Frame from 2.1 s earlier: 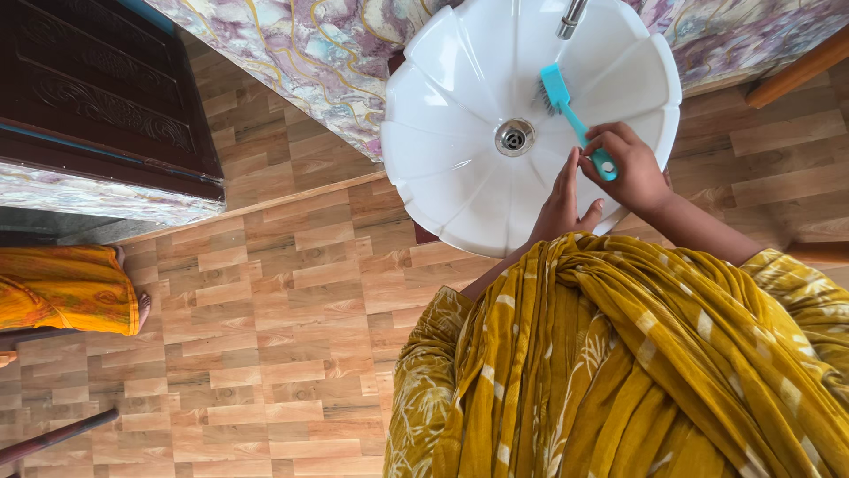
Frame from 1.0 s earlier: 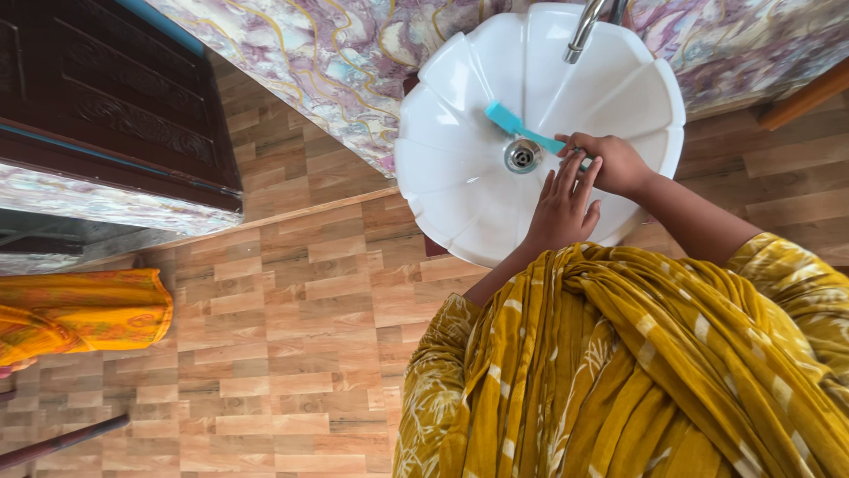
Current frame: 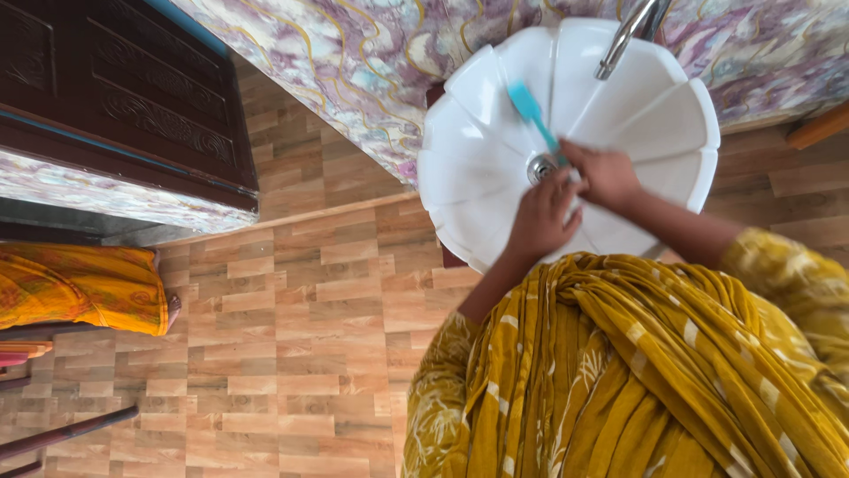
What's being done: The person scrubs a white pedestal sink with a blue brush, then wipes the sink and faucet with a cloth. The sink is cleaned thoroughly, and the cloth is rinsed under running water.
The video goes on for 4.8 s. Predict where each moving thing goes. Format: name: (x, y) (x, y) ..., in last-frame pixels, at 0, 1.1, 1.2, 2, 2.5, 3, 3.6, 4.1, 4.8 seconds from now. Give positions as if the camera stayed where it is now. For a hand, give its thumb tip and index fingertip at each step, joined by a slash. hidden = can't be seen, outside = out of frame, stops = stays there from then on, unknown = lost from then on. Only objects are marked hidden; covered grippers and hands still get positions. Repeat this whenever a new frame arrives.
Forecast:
blue scrub brush: (541, 125) (502, 122) (483, 100) (506, 169) (483, 169) (474, 192) (517, 186) (508, 219) (511, 172)
left hand: (581, 209)/(582, 183) (551, 215)/(548, 187) (537, 196)/(533, 169) (554, 242)/(555, 230) (543, 224)/(540, 215) (562, 234)/(559, 227) (569, 242)/(572, 233) (579, 219)/(596, 226) (556, 221)/(560, 203)
right hand: (564, 179)/(558, 150) (530, 180)/(514, 162) (517, 162)/(502, 147) (539, 222)/(521, 210) (522, 215)/(502, 199) (530, 228)/(507, 202) (554, 238)/(540, 219) (567, 238)/(542, 223) (542, 206)/(529, 193)

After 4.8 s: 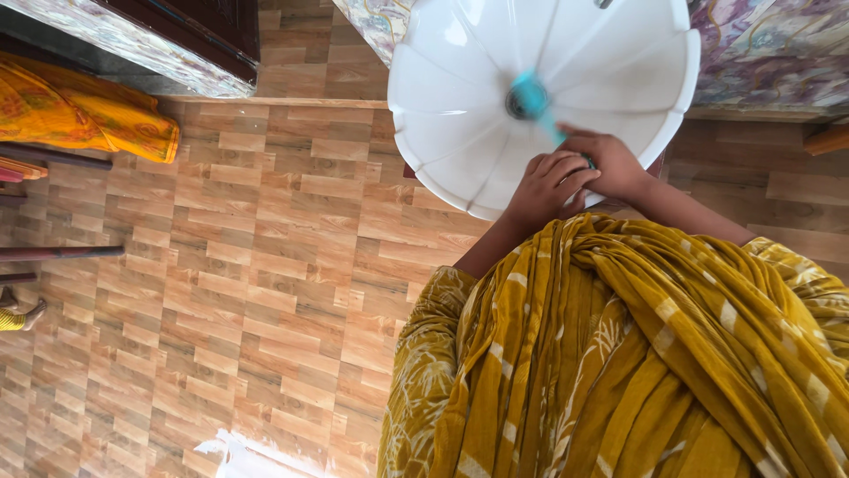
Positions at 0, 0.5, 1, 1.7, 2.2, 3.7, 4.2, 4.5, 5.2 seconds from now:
blue scrub brush: (548, 125) (582, 96) (558, 115) (630, 95) (642, 105) (707, 75) (688, 79) (707, 90) (667, 135)
left hand: (581, 192)/(592, 173) (574, 192)/(585, 174) (581, 193)/(588, 175) (613, 203)/(619, 181) (611, 211)/(618, 198) (604, 206)/(624, 172) (603, 205)/(623, 174) (604, 204)/(622, 182) (608, 216)/(619, 198)
right hand: (570, 171)/(561, 154) (571, 170)/(564, 155) (574, 168)/(566, 155) (613, 169)/(613, 157) (611, 186)/(608, 172) (628, 153)/(636, 146) (620, 159)/(628, 150) (625, 167)/(634, 156) (622, 195)/(625, 175)

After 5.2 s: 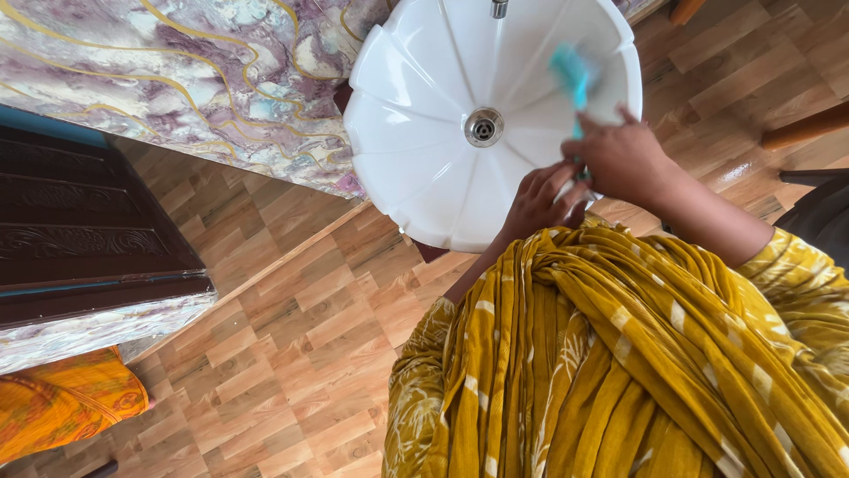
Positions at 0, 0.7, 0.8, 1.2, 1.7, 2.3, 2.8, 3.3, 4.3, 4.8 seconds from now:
blue scrub brush: (580, 108) (552, 135) (543, 168) (518, 151) (502, 149) (523, 169) (547, 147) (521, 178) (496, 142) (489, 118)
left hand: (587, 198)/(586, 181) (599, 210)/(608, 194) (590, 212)/(604, 201) (547, 189)/(537, 153) (541, 176)/(513, 126) (542, 170)/(519, 128) (556, 172)/(555, 149) (583, 216)/(574, 187) (548, 193)/(545, 172) (553, 199)/(547, 154)
right hand: (582, 173)/(573, 157) (582, 181)/(564, 165) (577, 197)/(551, 173) (533, 183)/(541, 163) (526, 172)/(521, 163) (535, 175)/(540, 160) (555, 165)/(559, 151) (546, 204)/(524, 186) (524, 149)/(505, 149) (509, 151)/(502, 131)

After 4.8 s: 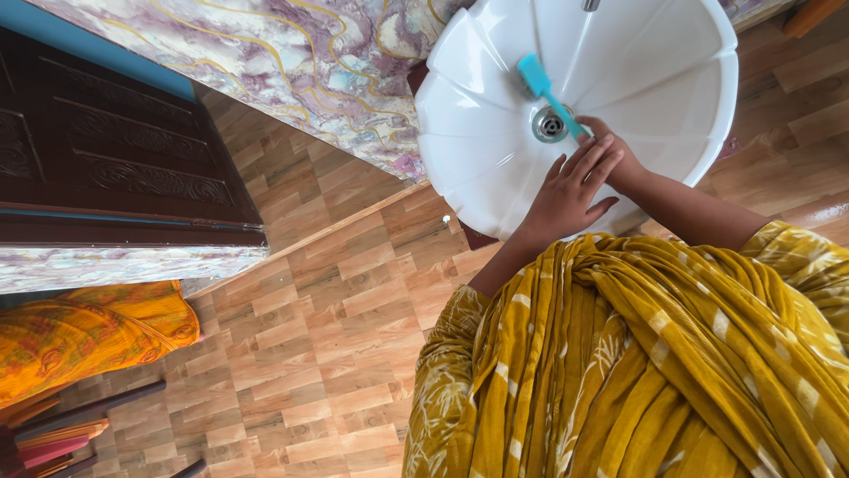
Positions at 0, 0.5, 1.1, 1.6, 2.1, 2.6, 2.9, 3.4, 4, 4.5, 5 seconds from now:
blue scrub brush: (560, 112) (547, 124) (508, 162) (537, 139) (518, 164) (501, 170) (499, 164) (546, 131) (544, 127) (545, 131) (560, 128)
left hand: (615, 200)/(618, 153) (610, 200)/(615, 155) (626, 210)/(625, 165) (619, 211)/(626, 165) (612, 210)/(622, 170) (617, 209)/(623, 172) (624, 202)/(629, 166) (613, 191)/(630, 155) (616, 196)/(631, 154) (613, 205)/(625, 160) (640, 188)/(647, 143)
right hand: (575, 147)/(571, 126) (567, 157)/(560, 138) (557, 177)/(542, 164) (574, 178)/(564, 156) (565, 181)/(558, 152) (557, 183)/(555, 151) (545, 196)/(536, 164) (579, 197)/(566, 148) (574, 184)/(574, 156) (581, 181)/(561, 147) (603, 167)/(580, 135)

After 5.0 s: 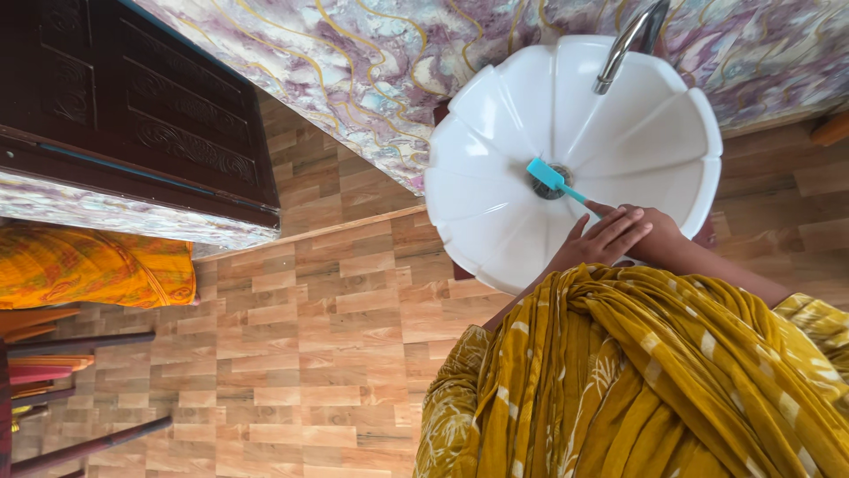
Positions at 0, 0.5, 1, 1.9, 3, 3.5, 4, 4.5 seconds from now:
blue scrub brush: (572, 193) (562, 129) (560, 141) (545, 194) (515, 209) (529, 193) (517, 210) (532, 185)
left hand: (631, 267)/(645, 226) (636, 224)/(615, 171) (638, 224)/(630, 176) (630, 227)/(632, 191) (616, 242)/(617, 209) (602, 240)/(611, 204) (604, 235)/(607, 203) (602, 229)/(605, 199)
right hand: (603, 238)/(589, 204) (596, 185)/(583, 144) (600, 182)/(585, 151) (591, 219)/(570, 198) (581, 249)/(555, 212) (571, 232)/(552, 195) (572, 241)/(538, 216) (575, 230)/(548, 194)

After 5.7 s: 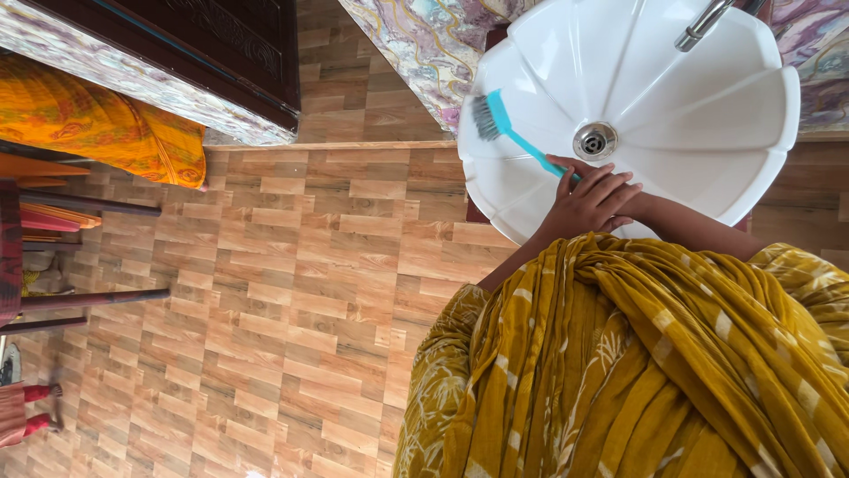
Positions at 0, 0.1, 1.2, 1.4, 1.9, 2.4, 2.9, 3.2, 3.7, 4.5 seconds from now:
blue scrub brush: (531, 150) (562, 128) (526, 161) (549, 138) (525, 164) (532, 151) (537, 149) (543, 144) (530, 163) (559, 133)
left hand: (634, 220)/(637, 183) (631, 219)/(635, 182) (623, 205)/(625, 165) (619, 201)/(628, 165) (621, 202)/(625, 166) (618, 198)/(623, 164) (626, 199)/(627, 161) (625, 200)/(629, 161) (632, 203)/(633, 162) (629, 196)/(635, 160)
right hand: (573, 187)/(557, 156) (580, 183)/(574, 150) (574, 208)/(546, 173) (582, 192)/(565, 153) (575, 197)/(548, 164) (577, 197)/(554, 160) (583, 189)/(567, 163) (580, 189)/(566, 154) (582, 200)/(557, 168) (584, 188)/(568, 150)

